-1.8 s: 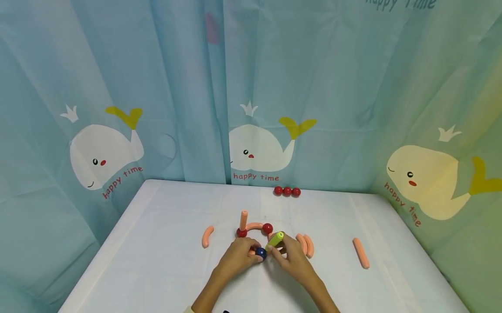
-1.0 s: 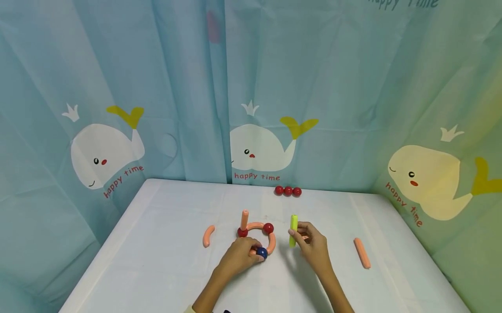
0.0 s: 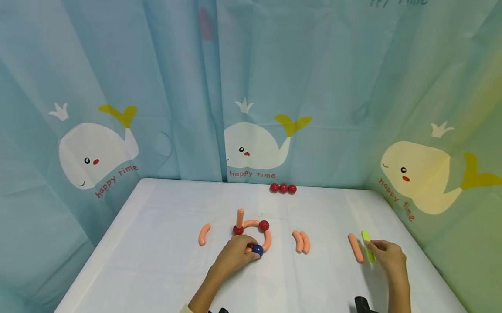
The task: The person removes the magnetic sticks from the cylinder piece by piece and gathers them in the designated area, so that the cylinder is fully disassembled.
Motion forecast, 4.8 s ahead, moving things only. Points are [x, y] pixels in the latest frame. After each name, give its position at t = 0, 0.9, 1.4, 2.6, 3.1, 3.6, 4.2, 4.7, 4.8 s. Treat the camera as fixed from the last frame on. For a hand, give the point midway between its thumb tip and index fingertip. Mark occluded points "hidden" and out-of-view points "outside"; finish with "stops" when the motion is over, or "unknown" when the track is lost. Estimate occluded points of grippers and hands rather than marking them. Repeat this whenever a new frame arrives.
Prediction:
peach straight stick: [240, 218] [240, 218] [240, 218] [240, 218] [240, 218] [242, 217] [250, 217] stops
left hand: [269, 252] [269, 252] [269, 252] [245, 233] [247, 229] stops
right hand: [379, 242] [374, 245] [376, 244] [265, 212] [250, 214] [252, 215] [256, 220] stops

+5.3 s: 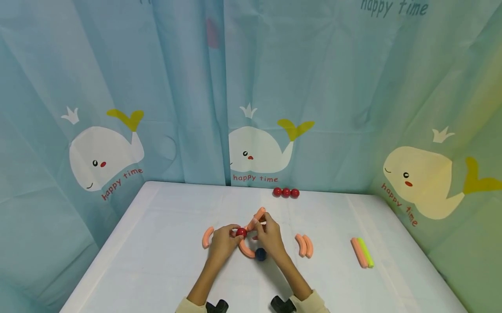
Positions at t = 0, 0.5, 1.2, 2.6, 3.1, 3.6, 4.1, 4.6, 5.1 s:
peach straight stick: [256, 217] [257, 219] [288, 222] [372, 251] stops
left hand: [251, 232] [251, 233] [251, 232] [251, 233] [251, 232] [250, 233] [258, 242] [262, 255] [261, 254]
right hand: [263, 219] [265, 220] [297, 220] [384, 252] [383, 251] [385, 241] [296, 235] [269, 253] [269, 254]

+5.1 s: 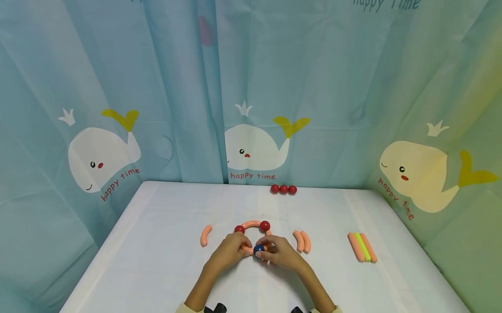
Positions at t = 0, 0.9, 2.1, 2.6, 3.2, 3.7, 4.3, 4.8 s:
peach curved stick: [246, 248] [242, 247] [241, 236] stops
peach curved stick: [252, 223] [253, 223] [265, 236] [267, 240] hidden hidden hidden hidden
peach curved stick: [269, 236] [270, 236] [262, 264] [260, 268] stops
red magnetic ball: [239, 230] [241, 229] [253, 230] [257, 233] stops
red magnetic ball: [265, 226] [266, 226] [272, 252] [274, 257] stops
blue magnetic ball: [259, 250] [259, 250] [245, 259] stops
left hand: [259, 251] [258, 251] [254, 241] stops
right hand: [266, 250] [268, 248] [278, 249] [277, 239] [265, 232] stops

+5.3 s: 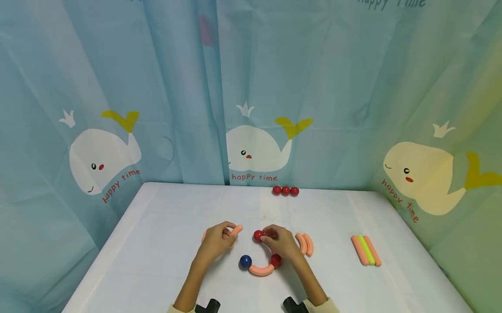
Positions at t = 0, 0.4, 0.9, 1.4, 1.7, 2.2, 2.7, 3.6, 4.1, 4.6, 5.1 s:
peach curved stick: [234, 232] [199, 223] [196, 231] [197, 235] stops
peach curved stick: [262, 271] [262, 271] [262, 271] [262, 271] [262, 271] [262, 271] [262, 271] [271, 278] stops
red magnetic ball: [258, 236] [258, 236] [258, 236] [258, 235] [258, 236] [258, 235] [258, 236] [252, 244] stops
blue magnetic ball: [246, 262] [246, 262] [246, 262] [246, 262] [246, 262] [246, 262] [246, 262] [252, 277] stops
left hand: [246, 233] [213, 223] [207, 232] [207, 229] [210, 230] [209, 228] [238, 230] [265, 244] [265, 246] [262, 246] [261, 243]
right hand: [271, 236] [271, 236] [271, 236] [271, 236] [271, 236] [273, 237] [277, 242] [271, 246] stops

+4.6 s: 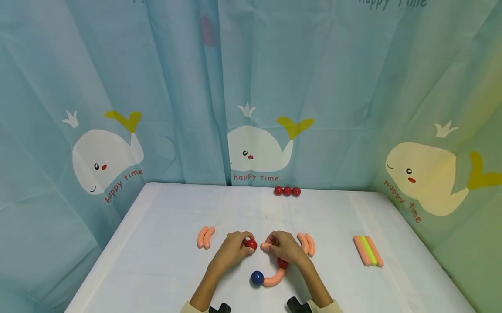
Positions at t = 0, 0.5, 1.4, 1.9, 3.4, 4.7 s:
red magnetic ball: [251, 244] [250, 243] [258, 204] [265, 193] [269, 190] [270, 190]
left hand: [264, 246] [262, 244] [270, 206] [276, 195] [279, 191] [268, 240]

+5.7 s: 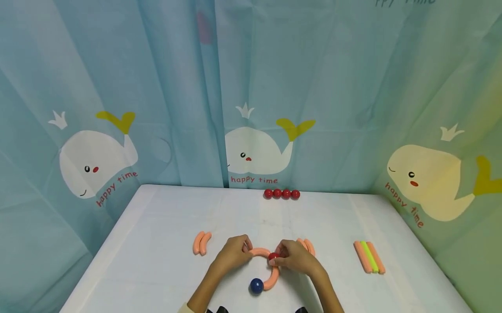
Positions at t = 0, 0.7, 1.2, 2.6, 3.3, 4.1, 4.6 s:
peach curved stick: [259, 251] [252, 251] [251, 252] [210, 230] [185, 238] [192, 241] [192, 241]
peach curved stick: [273, 279] [274, 270] stops
red magnetic ball: [273, 258] [264, 249] stops
blue magnetic ball: [256, 285] [269, 284] stops
left hand: [261, 253] [262, 255] [263, 255] [223, 230] [195, 235] [200, 234] [201, 234]
right hand: [283, 259] [272, 249] stops

